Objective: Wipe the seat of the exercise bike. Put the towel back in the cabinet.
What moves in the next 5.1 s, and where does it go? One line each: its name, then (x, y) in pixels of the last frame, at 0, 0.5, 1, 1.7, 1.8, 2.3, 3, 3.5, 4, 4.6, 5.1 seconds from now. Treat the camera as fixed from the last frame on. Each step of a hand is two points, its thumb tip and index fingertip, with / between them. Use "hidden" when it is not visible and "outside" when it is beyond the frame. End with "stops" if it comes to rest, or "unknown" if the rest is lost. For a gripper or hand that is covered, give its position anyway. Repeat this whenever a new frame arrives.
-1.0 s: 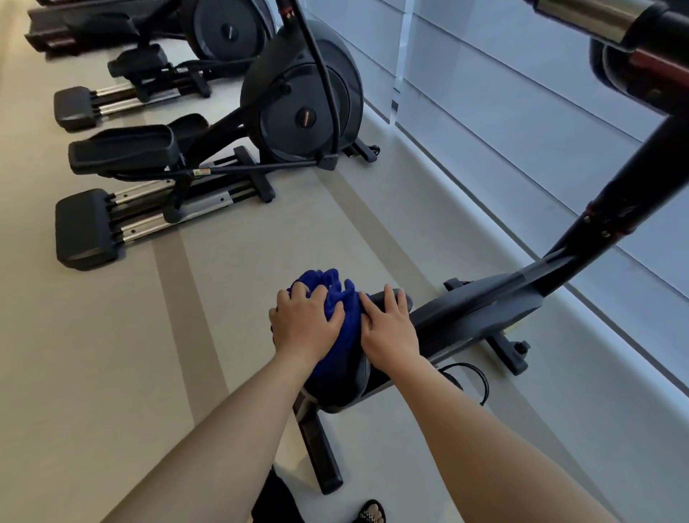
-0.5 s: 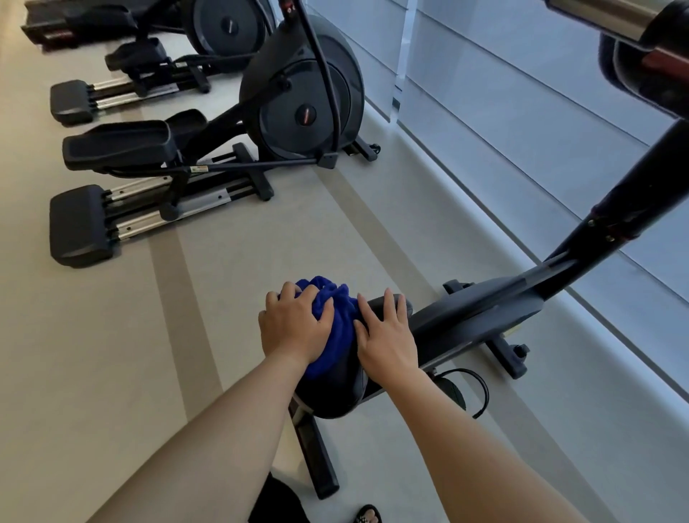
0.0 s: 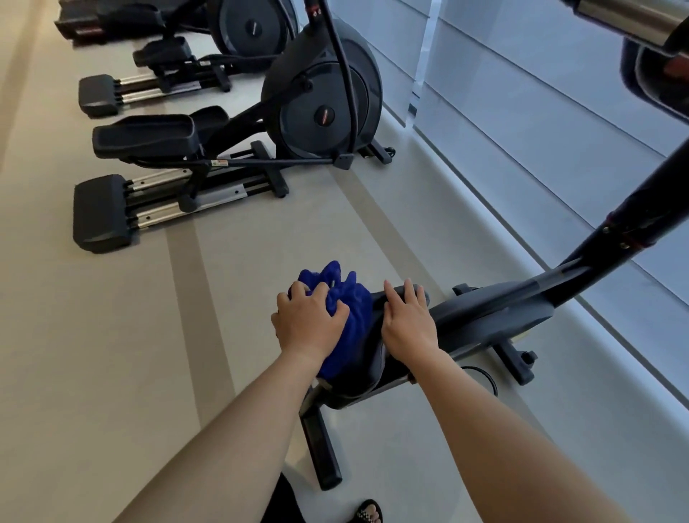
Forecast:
blue towel: (339, 315) (342, 304) (339, 318) (346, 339) (354, 331) (380, 319) (350, 331) (354, 324) (308, 362) outside hidden
left hand: (336, 299)/(322, 294) (337, 283)/(324, 281) (349, 312)/(331, 300) (355, 339)/(354, 309) (375, 338)/(369, 300) (374, 322)/(373, 307) (348, 377)/(340, 303) (353, 333)/(349, 292) (290, 369)/(298, 328) outside unknown
right hand: (386, 300)/(387, 275) (386, 301)/(394, 278) (388, 304)/(392, 281) (357, 334)/(355, 321) (385, 314)/(378, 301) (387, 334)/(383, 306) (344, 384)/(347, 310) (351, 345)/(349, 307) (298, 385)/(300, 327) outside unknown

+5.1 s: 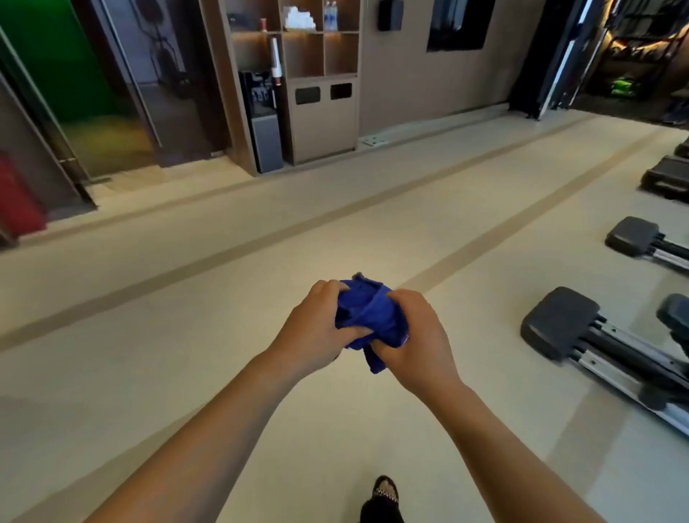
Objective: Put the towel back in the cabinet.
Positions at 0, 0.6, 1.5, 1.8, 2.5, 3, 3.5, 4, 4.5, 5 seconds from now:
blue towel: (369, 315) (373, 173) (351, 95) (347, 81) (323, 64) (306, 57) (287, 53) (273, 43) (259, 23) (252, 32)
left hand: (374, 328)/(360, 298) (367, 184)/(366, 162) (351, 90)/(350, 88) (348, 79)/(347, 74) (316, 60)/(321, 56) (299, 54)/(307, 48) (282, 50)/(287, 44) (270, 39)/(271, 36) (254, 16)/(255, 11) (250, 29)/(249, 28)
right hand: (369, 341)/(378, 302) (389, 183)/(376, 157) (356, 98)/(354, 84) (351, 81)/(348, 70) (328, 63)/(326, 58) (311, 66)/(308, 52) (287, 53)/(285, 47) (272, 40)/(272, 36) (259, 20)/(259, 13) (254, 28)/(251, 27)

